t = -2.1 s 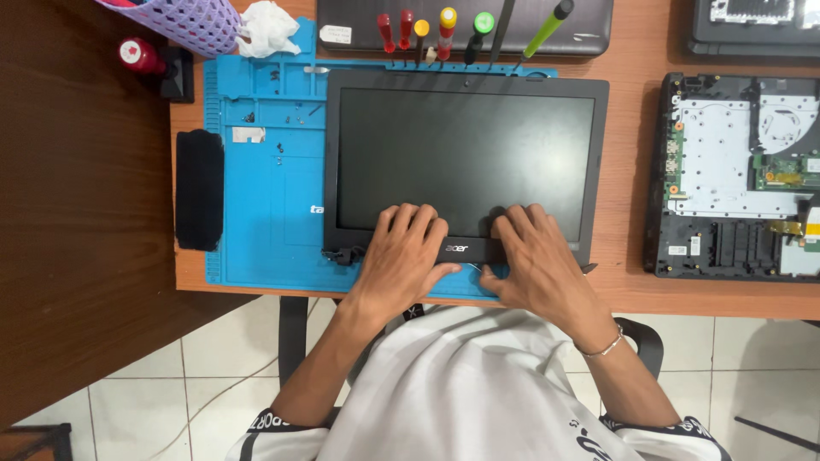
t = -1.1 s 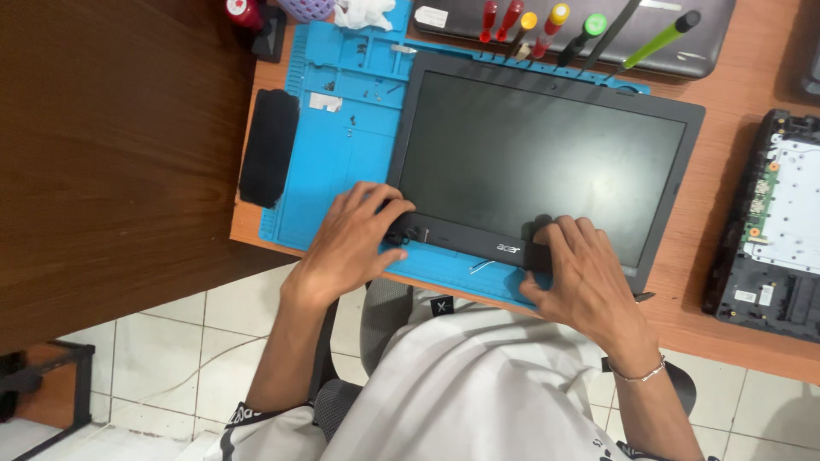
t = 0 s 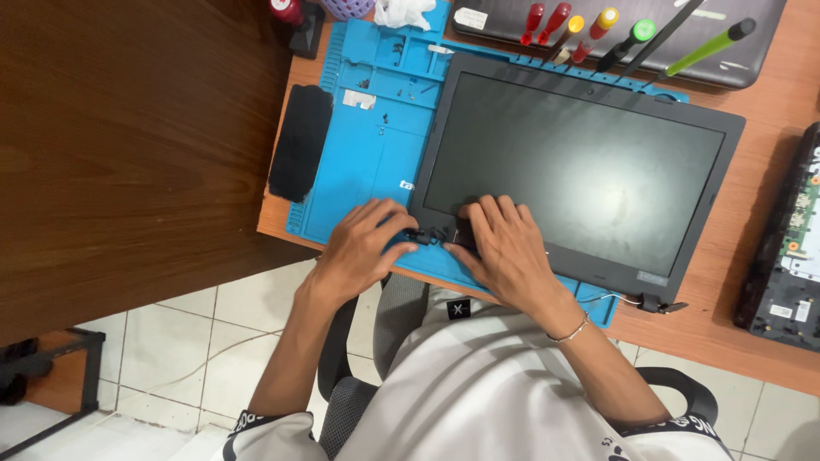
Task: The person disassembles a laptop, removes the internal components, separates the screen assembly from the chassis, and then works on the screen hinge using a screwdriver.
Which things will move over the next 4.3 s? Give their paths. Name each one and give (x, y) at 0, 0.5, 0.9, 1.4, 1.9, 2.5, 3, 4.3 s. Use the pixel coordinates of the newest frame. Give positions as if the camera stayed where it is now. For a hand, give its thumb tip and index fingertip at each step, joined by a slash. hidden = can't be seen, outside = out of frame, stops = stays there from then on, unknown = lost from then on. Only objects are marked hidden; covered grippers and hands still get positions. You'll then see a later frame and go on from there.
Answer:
black Acer screen bezel: (575, 175) (575, 175) (575, 175) (575, 175) (575, 175) (575, 175) (563, 176) (557, 171)
left hand: (414, 249)/(410, 226) (412, 241)/(409, 232) (403, 241)/(406, 241) (408, 242)/(405, 250) (416, 254)/(406, 240) (408, 199)/(411, 176) (441, 109)/(433, 98) (468, 60)/(456, 80)
right hand: (448, 248)/(466, 215) (447, 246)/(459, 217) (449, 247)/(460, 219) (448, 247)/(461, 214) (450, 251)/(466, 214) (458, 253)/(465, 216) (466, 227)/(462, 217) (499, 168)/(511, 113)

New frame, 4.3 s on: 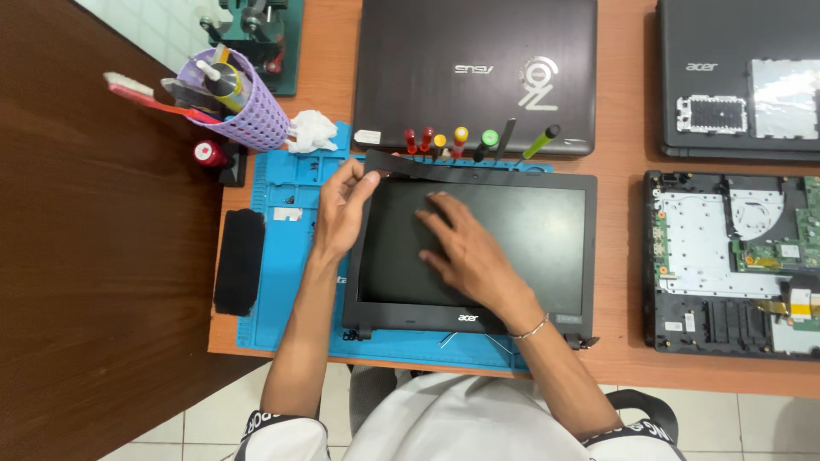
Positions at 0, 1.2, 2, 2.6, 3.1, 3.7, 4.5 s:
left hand: (374, 176)/(368, 192) (373, 174)/(380, 169) (369, 172)/(377, 163) (367, 169)/(369, 164) (367, 171)/(368, 164) (363, 166)/(363, 163) (359, 167)/(356, 164)
right hand: (424, 255)/(420, 210) (536, 196)/(540, 168) (589, 202)/(607, 185) (605, 205)/(606, 206) (610, 203)/(608, 202) (605, 233)/(614, 236) (602, 255)/(630, 224)

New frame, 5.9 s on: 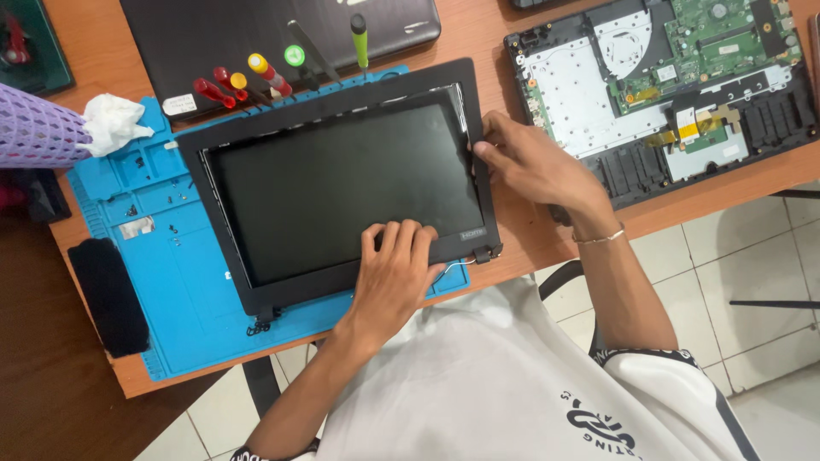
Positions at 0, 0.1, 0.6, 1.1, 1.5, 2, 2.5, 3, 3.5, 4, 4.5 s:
left hand: (443, 270)/(431, 238) (444, 268)/(432, 240) (445, 263)/(432, 242) (438, 265)/(432, 242) (443, 261)/(440, 235) (420, 271)/(437, 246) (418, 271)/(435, 240) (434, 255)/(438, 228) (424, 255)/(436, 235) (431, 259)/(447, 233) (446, 245)/(442, 214)
right hand: (474, 147)/(483, 145) (482, 151)/(490, 145) (481, 147)/(487, 150) (479, 168)/(480, 150) (478, 170)/(478, 157) (483, 177)/(478, 164) (484, 180)/(480, 169) (485, 166)/(483, 151) (483, 166)/(480, 151) (490, 166)/(487, 152) (490, 178)/(485, 152)

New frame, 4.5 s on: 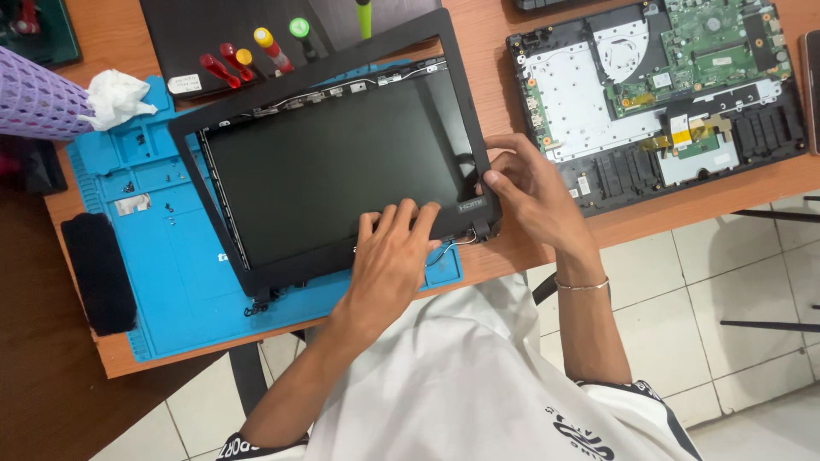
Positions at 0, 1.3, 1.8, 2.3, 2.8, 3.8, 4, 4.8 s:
black Acer screen bezel: (338, 159) (378, 150) (512, 136) (636, 114) (643, 107) (641, 107) (638, 106) (624, 79)
left hand: (438, 239)/(435, 207) (221, 251)/(218, 247) (370, 200)/(367, 196) (520, 155)/(512, 164) (548, 129)/(536, 142) (548, 124)/(528, 137) (548, 126)/(526, 137) (495, 114)/(479, 136)
right hand: (484, 175)/(481, 148) (538, 172)/(524, 163) (698, 169)/(700, 152) outside outside (807, 103)/(809, 87) (806, 102)/(806, 84) (784, 73)/(777, 81)

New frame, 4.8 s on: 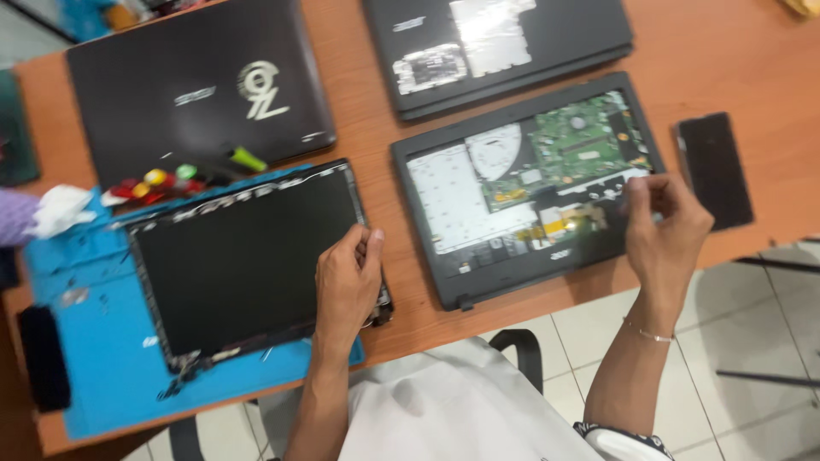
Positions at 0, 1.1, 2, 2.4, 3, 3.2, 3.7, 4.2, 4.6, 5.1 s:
left hand: (380, 230)/(374, 246) (139, 331)/(139, 321) (133, 323)/(137, 315) (132, 323)/(136, 315) (128, 323)/(132, 314) (128, 326)/(131, 315) (127, 326)/(128, 314) (150, 315)/(154, 326) (173, 280)/(165, 287) (200, 163)/(211, 131)
right hand: (633, 179)/(633, 184) (358, 250)/(362, 218) (356, 249)/(359, 220) (356, 249)/(359, 221) (309, 301)/(301, 283) (303, 359)/(307, 335) (297, 359)/(303, 346) (293, 299)/(301, 295) (294, 244)/(294, 226) (277, 205)/(268, 165)

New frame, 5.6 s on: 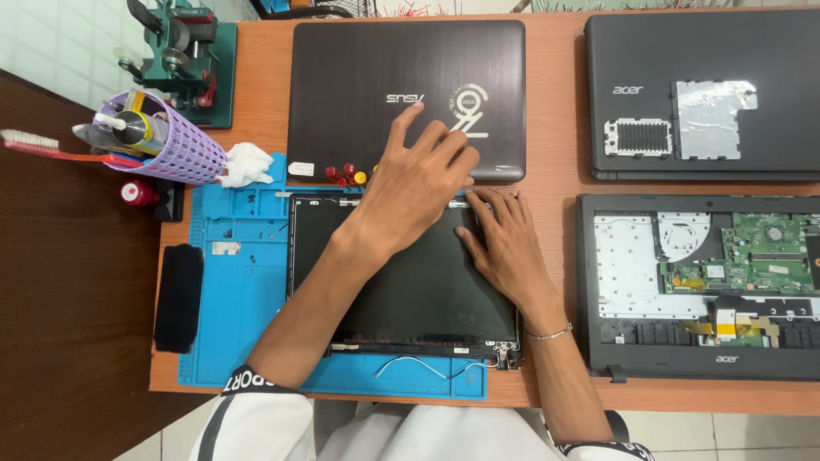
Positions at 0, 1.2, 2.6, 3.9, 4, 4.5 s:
left hand: (465, 179)/(462, 165) (256, 189)/(248, 179) (258, 174)/(249, 163) (288, 186)/(286, 180) (290, 191)/(288, 177) (292, 191)/(291, 185)
right hand: (459, 230)/(469, 191) (374, 254)/(371, 214) (319, 238)/(308, 201) stops

